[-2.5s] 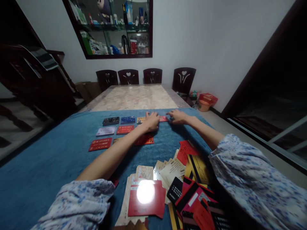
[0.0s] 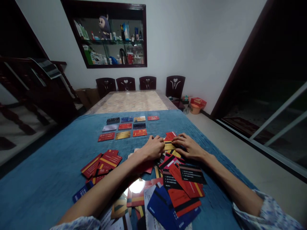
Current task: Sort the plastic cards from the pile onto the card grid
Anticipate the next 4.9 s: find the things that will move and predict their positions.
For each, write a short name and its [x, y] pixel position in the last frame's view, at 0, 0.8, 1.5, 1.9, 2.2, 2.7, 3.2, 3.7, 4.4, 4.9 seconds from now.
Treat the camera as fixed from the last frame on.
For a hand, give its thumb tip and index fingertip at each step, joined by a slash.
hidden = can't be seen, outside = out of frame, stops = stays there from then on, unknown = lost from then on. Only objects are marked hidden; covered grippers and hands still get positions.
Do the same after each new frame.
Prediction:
gold card with black stripe: [170, 147] [162, 141] [160, 139] [160, 136] [161, 134] [159, 137] [157, 136] stops
left hand: [163, 150]/[163, 151] [154, 143]/[159, 146] [152, 141]/[156, 142] [152, 141]/[155, 143] [152, 139]/[158, 135] [153, 138]/[157, 136] [148, 138]/[154, 134] stops
right hand: [175, 149]/[170, 145] [169, 139]/[166, 141] [165, 141]/[167, 143] [166, 135]/[164, 135] [166, 133]/[163, 131] [162, 137]/[160, 136] [165, 136]/[160, 134] [165, 138]/[159, 134] [164, 141]/[159, 131] [161, 141]/[158, 132]

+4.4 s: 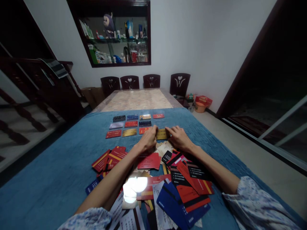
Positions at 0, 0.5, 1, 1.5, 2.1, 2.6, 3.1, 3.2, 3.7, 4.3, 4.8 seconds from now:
gold card with black stripe: [162, 134] [161, 134] [155, 135] [137, 134] [125, 133] [124, 133] [123, 134] [123, 134] [124, 134] stops
left hand: [154, 138]/[158, 132] [155, 138]/[158, 133] [151, 139]/[153, 133] [135, 138]/[137, 133] [123, 137]/[128, 132] [123, 137]/[127, 134] [124, 138]/[127, 135] [124, 138]/[127, 135] [123, 138]/[127, 135] [125, 136]/[128, 136] [131, 136]/[135, 135]
right hand: [170, 138]/[165, 129] [167, 139]/[164, 129] [163, 139]/[161, 131] [147, 138]/[145, 131] [137, 136]/[136, 131] [137, 136]/[136, 132] [137, 136]/[136, 133] [137, 136]/[136, 133] [137, 136]/[136, 132] [144, 130]/[144, 129] [154, 134]/[154, 135]

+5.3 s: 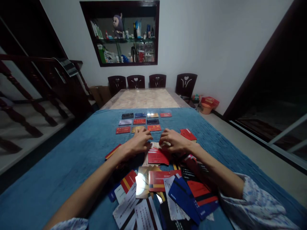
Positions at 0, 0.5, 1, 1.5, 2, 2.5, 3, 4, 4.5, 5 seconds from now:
red card with gold emblem: [158, 156] [158, 156] [158, 156] [158, 154] [158, 152] [158, 150] [157, 147] [156, 142] [157, 140] [157, 135]
left hand: [150, 145]/[153, 143] [149, 145]/[150, 147] [151, 145]/[150, 147] [153, 144]/[153, 144] [158, 152]/[154, 146] [154, 146]/[154, 145] [152, 153]/[150, 149] [150, 141]/[152, 144] [150, 139]/[151, 142] [149, 139]/[153, 139]
right hand: [163, 148]/[160, 147] [160, 149]/[158, 146] [159, 148]/[156, 146] [159, 146]/[156, 144] [159, 144]/[157, 143] [159, 155]/[158, 145] [160, 153]/[159, 145] [159, 142]/[159, 144] unknown

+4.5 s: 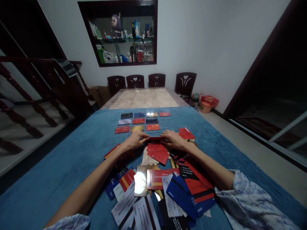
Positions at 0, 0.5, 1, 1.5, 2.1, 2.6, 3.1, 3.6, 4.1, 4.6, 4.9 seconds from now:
red card with gold emblem: [155, 139] [155, 134] [158, 133] [156, 136] [154, 136] [155, 136] [156, 132] [157, 131] [160, 130] [165, 126] [165, 122]
left hand: [149, 139]/[150, 141] [148, 138]/[152, 138] [150, 137]/[154, 135] [153, 139]/[155, 139] [145, 139]/[151, 133] [144, 139]/[150, 133] [146, 136]/[153, 130] [151, 137]/[154, 126] [154, 135]/[158, 126] [160, 131]/[161, 126] [161, 126]/[161, 123]

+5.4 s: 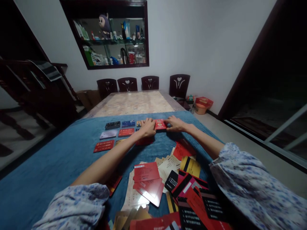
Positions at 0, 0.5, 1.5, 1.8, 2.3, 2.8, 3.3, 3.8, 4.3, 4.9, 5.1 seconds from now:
black card with white text: [216, 207] [216, 207] [216, 207] [216, 207] [216, 207] [216, 207] [216, 207] [216, 207] [216, 207] [191, 173] [180, 164]
left hand: [154, 130]/[156, 125] [154, 125]/[155, 123] [153, 125]/[153, 121] [151, 126]/[153, 123] [152, 136]/[154, 133] [152, 150]/[155, 146] [165, 164]/[167, 163] [169, 171]/[170, 169] [192, 194]/[196, 182] [188, 204]/[196, 185] [174, 182]/[182, 172]
right hand: [166, 130]/[165, 125] [165, 125]/[164, 123] [164, 124]/[161, 119] [165, 122]/[164, 118] [169, 132]/[166, 133] [173, 147]/[172, 148] [174, 167]/[176, 166] [175, 174]/[174, 167] [184, 160]/[182, 157] [187, 158]/[184, 156] [187, 158]/[183, 156]

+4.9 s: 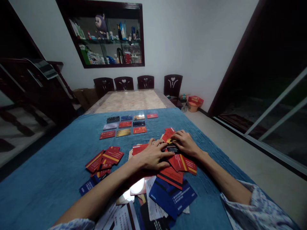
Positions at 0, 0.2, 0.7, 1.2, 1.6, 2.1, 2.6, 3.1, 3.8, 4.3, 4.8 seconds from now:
black card with white text: [173, 149] [166, 144] [163, 142] [162, 143] [163, 141] [163, 138] [163, 139] [164, 136] [161, 139] [158, 141] [158, 139]
left hand: [170, 166]/[176, 156] [161, 156]/[168, 150] [157, 147]/[161, 142] [157, 148]/[159, 144] [157, 145]/[159, 145] [155, 141]/[158, 142] [153, 140]/[158, 140] [155, 141]/[159, 141] [154, 138]/[157, 136] [150, 140]/[153, 140] [148, 142]/[153, 137]
right hand: [173, 141]/[170, 140] [172, 141]/[170, 140] [169, 146]/[166, 141] [167, 145]/[164, 141] [168, 143]/[165, 140] [170, 138]/[169, 140] [170, 139]/[169, 140] [169, 138]/[167, 137] [165, 137]/[161, 137] [166, 139]/[162, 137] [167, 140]/[161, 135]

